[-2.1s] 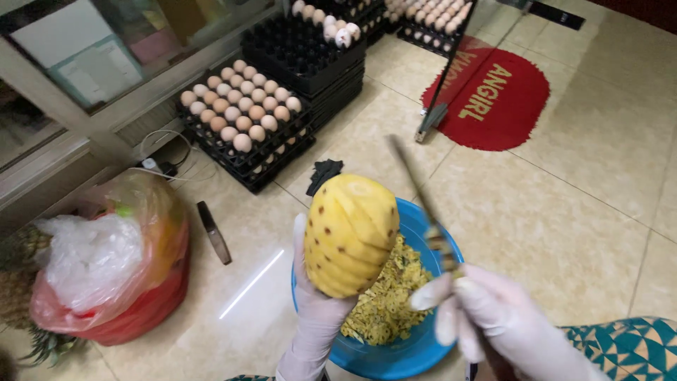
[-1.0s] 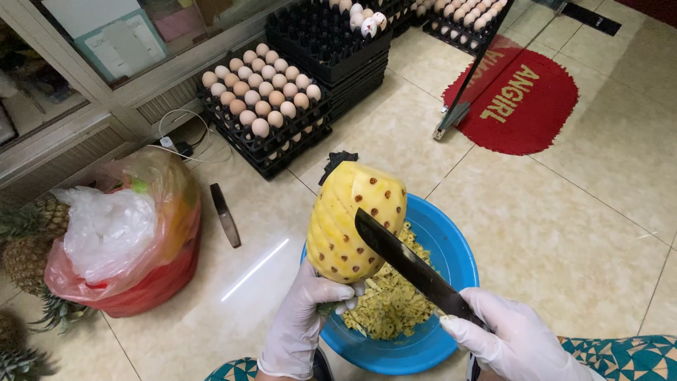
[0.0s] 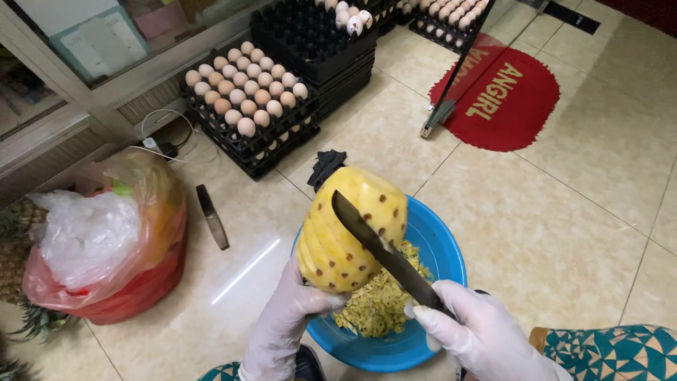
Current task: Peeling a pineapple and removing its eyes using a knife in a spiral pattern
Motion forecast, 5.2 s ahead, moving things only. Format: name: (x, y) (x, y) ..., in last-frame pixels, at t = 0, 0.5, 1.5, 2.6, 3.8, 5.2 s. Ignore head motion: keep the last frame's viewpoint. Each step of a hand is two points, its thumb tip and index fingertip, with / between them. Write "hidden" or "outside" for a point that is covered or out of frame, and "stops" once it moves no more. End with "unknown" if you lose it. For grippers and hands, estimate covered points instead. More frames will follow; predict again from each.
peeled yellow pineapple: (350, 229) (350, 229) (346, 227) (369, 245) (357, 223) (354, 242)
large dark knife with wooden handle: (405, 273) (402, 272) (425, 260) (430, 253) (446, 249) (413, 272)
left hand: (346, 299)/(336, 233) (348, 299)/(326, 216) (342, 293)/(348, 244) (359, 307)/(349, 230) (356, 287)/(341, 223) (340, 318)/(338, 257)
right hand: (418, 308)/(425, 323) (415, 310)/(416, 311) (446, 273)/(417, 328) (447, 262)/(412, 323) (459, 277)/(436, 296) (435, 314)/(421, 325)

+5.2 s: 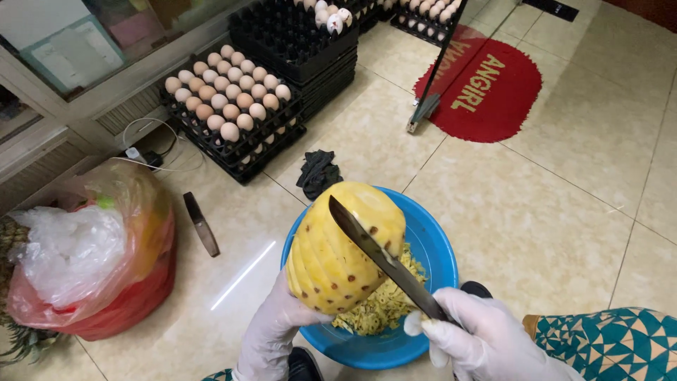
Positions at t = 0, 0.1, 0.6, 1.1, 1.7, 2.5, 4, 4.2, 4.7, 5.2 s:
peeled yellow pineapple: (343, 248) (344, 248) (354, 248) (353, 258) (355, 263) (358, 249) (353, 246) (363, 246) (355, 251) (360, 254)
large dark knife with wooden handle: (402, 277) (404, 277) (440, 283) (442, 287) (440, 290) (486, 243) (408, 268) (422, 273) (437, 278) (433, 281)
left hand: (332, 327)/(328, 264) (338, 340)/(333, 269) (346, 318)/(358, 284) (343, 329)/(350, 315) (344, 332)/(354, 308) (346, 315)/(362, 264) (347, 318)/(362, 270) (357, 319)/(367, 265) (333, 316)/(353, 333) (338, 319)/(372, 315)
right hand: (426, 320)/(413, 331) (430, 318)/(413, 330) (446, 326)/(400, 340) (476, 316)/(438, 305) (476, 321)/(432, 307) (506, 258)/(446, 309) (426, 305)/(405, 327) (441, 313)/(417, 330) (466, 310)/(424, 290) (469, 313)/(421, 318)

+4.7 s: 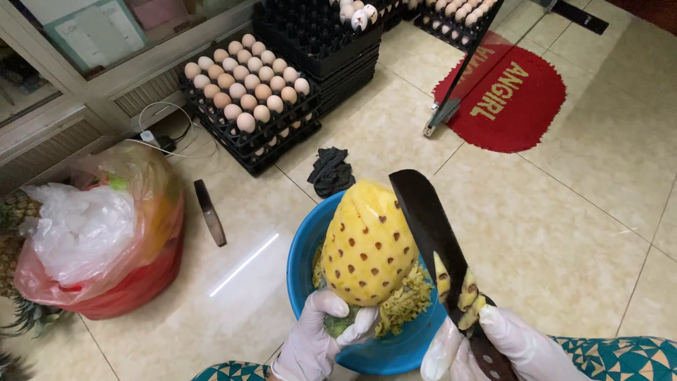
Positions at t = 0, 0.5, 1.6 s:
peeled yellow pineapple: (369, 244) (373, 248) (386, 263)
left hand: (343, 307)/(361, 326) (347, 311)/(381, 310) (353, 327)/(389, 304)
right hand: (481, 312)/(439, 289) (482, 315)/(432, 316) (469, 305)/(425, 364)

